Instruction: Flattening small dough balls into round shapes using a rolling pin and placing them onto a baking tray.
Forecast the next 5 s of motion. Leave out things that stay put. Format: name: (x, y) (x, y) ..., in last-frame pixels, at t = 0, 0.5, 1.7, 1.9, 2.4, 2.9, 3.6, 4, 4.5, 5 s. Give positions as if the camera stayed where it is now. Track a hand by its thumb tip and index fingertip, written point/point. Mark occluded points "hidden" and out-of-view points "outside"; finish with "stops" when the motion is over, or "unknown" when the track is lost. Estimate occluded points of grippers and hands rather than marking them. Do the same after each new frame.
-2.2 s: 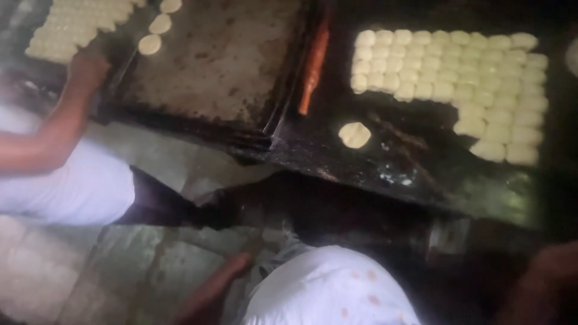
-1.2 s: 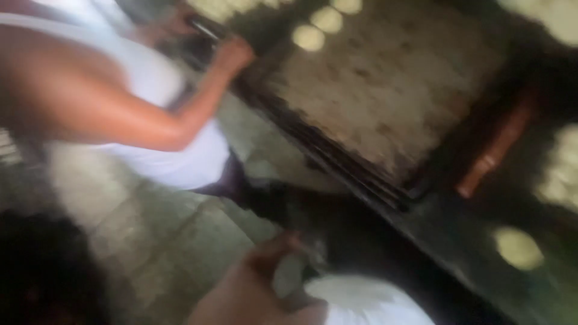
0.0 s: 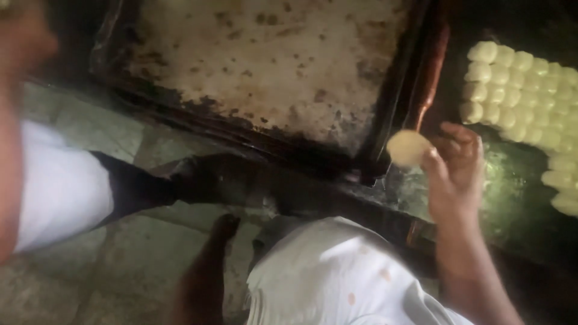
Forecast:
wooden rolling pin: (433, 72) (433, 72) (433, 72) (433, 72) (444, 69) (433, 139) (484, 168) (494, 198) (452, 215) (442, 223)
flat dough round: (409, 148) (340, 143) (323, 120) stops
small dough piece: (566, 204) (566, 204) (566, 204) (566, 204) (557, 210) (524, 211) (474, 212) (469, 208) (469, 208) (465, 195)
left hand: (241, 219)/(237, 217) (242, 220)/(239, 222) (413, 180)/(419, 161) (423, 127)/(436, 91) (417, 105)/(419, 68) (392, 178)/(387, 137) (417, 187)/(441, 154) (452, 189)/(469, 162) (416, 213)/(442, 197) (406, 208)/(422, 194)
right hand: (422, 152)/(436, 131) (348, 163)/(345, 144) (503, 280)/(490, 278) (506, 291)/(532, 281) (547, 218)/(564, 211) (453, 222)/(469, 197) (444, 242)/(469, 213) (542, 212)/(544, 206) (488, 217)/(494, 203) (479, 205)/(479, 194)

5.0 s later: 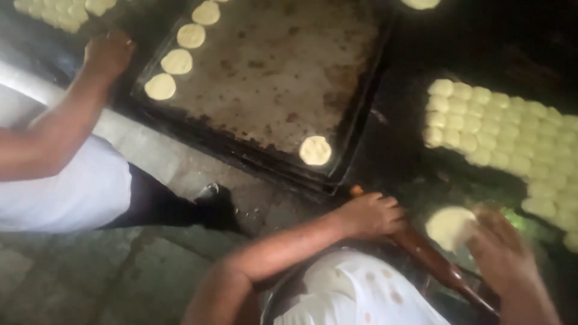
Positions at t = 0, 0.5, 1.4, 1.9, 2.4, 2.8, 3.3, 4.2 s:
wooden rolling pin: (423, 253) (395, 230) (408, 240) (408, 239) (428, 243) (440, 253) (436, 253) (424, 228)
small dough piece: (451, 227) (315, 126) (321, 137) stops
small dough piece: (539, 207) (539, 207) (539, 207) (539, 207) (539, 207) (539, 207) (539, 207) (548, 219)
left hand: (392, 238)/(405, 225) (393, 233)/(410, 220) (389, 245)/(401, 223) (392, 248)/(404, 224) (396, 248)/(411, 220) (403, 252)/(417, 225) (398, 250)/(415, 223) (400, 237)/(405, 208)
right hand: (468, 236)/(466, 226) (335, 140)/(325, 132) (337, 111)/(342, 100) (366, 90)/(369, 87) outside outside outside/(492, 318) (546, 228)/(560, 219)

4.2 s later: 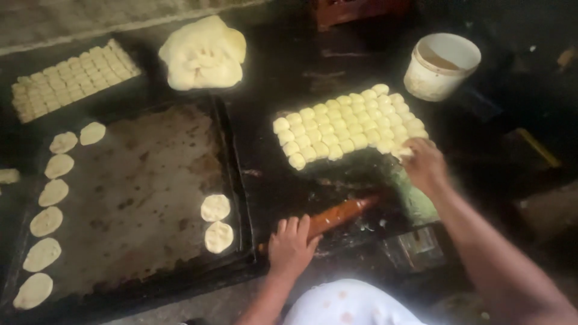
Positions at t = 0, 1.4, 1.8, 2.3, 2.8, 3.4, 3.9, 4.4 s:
wooden rolling pin: (325, 221) (361, 238) (336, 258) (328, 251) (331, 253) (341, 227) (329, 203) (368, 216)
small dough piece: (401, 151) (371, 217) (369, 222) (217, 173) (212, 187) (218, 179) stops
small dough piece: (415, 154) (415, 154) (415, 154) (415, 154) (415, 154) (420, 151) (393, 207) (384, 218)
left hand: (320, 239)/(307, 215) (340, 255)/(338, 223) (314, 272)/(317, 246) (320, 258)/(320, 244) (317, 259)/(317, 253) (329, 248)/(315, 224) (323, 223)/(305, 211) (349, 230)/(336, 204)
right hand: (403, 158)/(405, 147) (403, 220)/(401, 214) (374, 220)/(373, 214) (220, 187)/(217, 182) (222, 205)/(212, 193) (424, 166)/(415, 148) (394, 218)/(388, 191) (425, 194)/(424, 192)

